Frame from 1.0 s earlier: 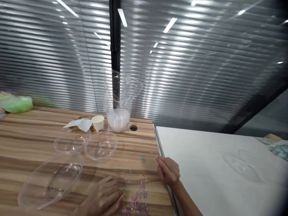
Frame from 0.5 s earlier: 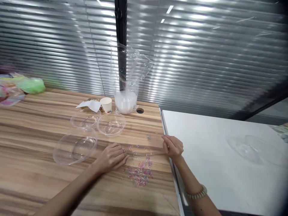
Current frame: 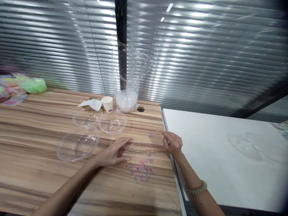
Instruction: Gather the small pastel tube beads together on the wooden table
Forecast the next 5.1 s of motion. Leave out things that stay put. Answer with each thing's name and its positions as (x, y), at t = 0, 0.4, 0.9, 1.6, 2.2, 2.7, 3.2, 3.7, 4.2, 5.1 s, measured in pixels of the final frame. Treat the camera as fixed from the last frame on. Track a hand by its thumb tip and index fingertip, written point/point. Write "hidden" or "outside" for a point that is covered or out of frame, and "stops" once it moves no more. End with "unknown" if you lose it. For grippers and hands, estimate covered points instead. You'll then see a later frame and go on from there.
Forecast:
left hand: (127, 159)/(132, 140) (123, 160)/(128, 141) (125, 155)/(131, 144) (139, 173)/(144, 150) (143, 170)/(151, 151) (135, 169)/(145, 153) (128, 172)/(136, 154) (138, 165)/(144, 145) (136, 157)/(142, 144) (126, 156)/(132, 141)
right hand: (167, 136)/(161, 135) (166, 136)/(160, 135) (165, 136)/(159, 136) (155, 137)/(149, 133) (152, 141)/(151, 142) (148, 158)/(142, 147) (153, 170)/(145, 155) (150, 162)/(145, 146) (148, 158)/(142, 147) (144, 164)/(136, 153)

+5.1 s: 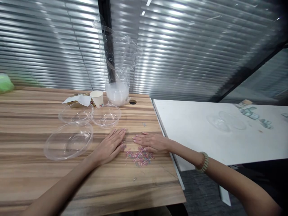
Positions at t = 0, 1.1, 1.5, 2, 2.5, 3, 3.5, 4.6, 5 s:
pile of small pastel tube beads: (141, 157) (135, 156) (134, 157) (135, 157) (134, 158) (139, 158) stops
left hand: (124, 146)/(128, 131) (122, 156)/(129, 139) (122, 157)/(130, 143) (118, 148)/(126, 140) (118, 145)/(125, 139) (121, 146)/(126, 136) (122, 149)/(127, 135) (120, 147)/(126, 133) (120, 146)/(127, 135)
right hand: (143, 151)/(133, 142) (131, 159)/(122, 147) (135, 163)/(125, 151) (130, 158)/(123, 145) (130, 159)/(123, 147) (138, 147)/(132, 138) (139, 142)/(133, 133) (142, 138)/(137, 131) (137, 132)/(133, 123)

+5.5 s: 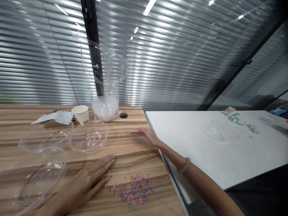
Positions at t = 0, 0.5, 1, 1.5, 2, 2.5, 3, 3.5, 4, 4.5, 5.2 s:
pile of small pastel tube beads: (134, 191) (134, 191) (134, 191) (134, 191) (132, 192) (132, 193) (131, 188) (129, 187) (129, 188) (128, 186) (134, 187)
left hand: (107, 179)/(116, 159) (106, 180)/(115, 161) (97, 168)/(106, 149) (104, 170)/(113, 152) (119, 204)/(127, 177) (114, 193)/(124, 171) (95, 167)/(103, 148) (112, 183)/(118, 161) (113, 209)/(115, 175) (112, 191)/(118, 168) (115, 204)/(125, 179)
right hand: (139, 126)/(130, 134) (135, 131)/(129, 140) (135, 132)/(129, 140) (134, 140)/(129, 142) outside/(129, 215) (141, 210)/(130, 207) outside outside/(125, 214) outside (138, 212)/(128, 204) (144, 192)/(134, 186)

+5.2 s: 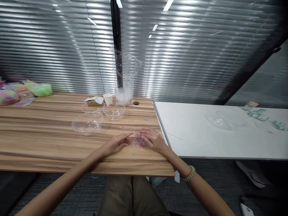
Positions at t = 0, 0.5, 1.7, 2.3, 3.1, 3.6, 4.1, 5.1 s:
left hand: (127, 144)/(133, 133) (131, 145)/(138, 135) (133, 162)/(142, 145) (140, 160)/(149, 144) (137, 166)/(147, 148) (139, 164)/(146, 144) (140, 165)/(148, 145) (135, 165)/(142, 144)
right hand: (143, 137)/(138, 135) (145, 145)/(140, 145) (150, 168)/(144, 151) (150, 173)/(145, 156) (153, 160)/(149, 142) (151, 161)/(145, 144) (152, 159)/(145, 148) (155, 157)/(149, 147)

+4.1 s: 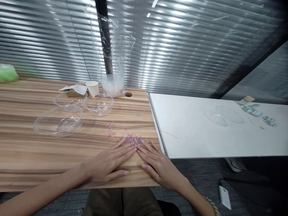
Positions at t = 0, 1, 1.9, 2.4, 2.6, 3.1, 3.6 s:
left hand: (127, 174)/(139, 150) (122, 174)/(132, 149) (123, 173)/(132, 150) (127, 178)/(139, 155) (129, 178)/(141, 154) (140, 180)/(151, 156) (143, 166)/(147, 143)
right hand: (143, 166)/(135, 152) (147, 163)/(140, 151) (136, 164)/(132, 147) (145, 164)/(138, 149) (145, 162)/(139, 150) (156, 159)/(149, 150) (157, 157)/(150, 143)

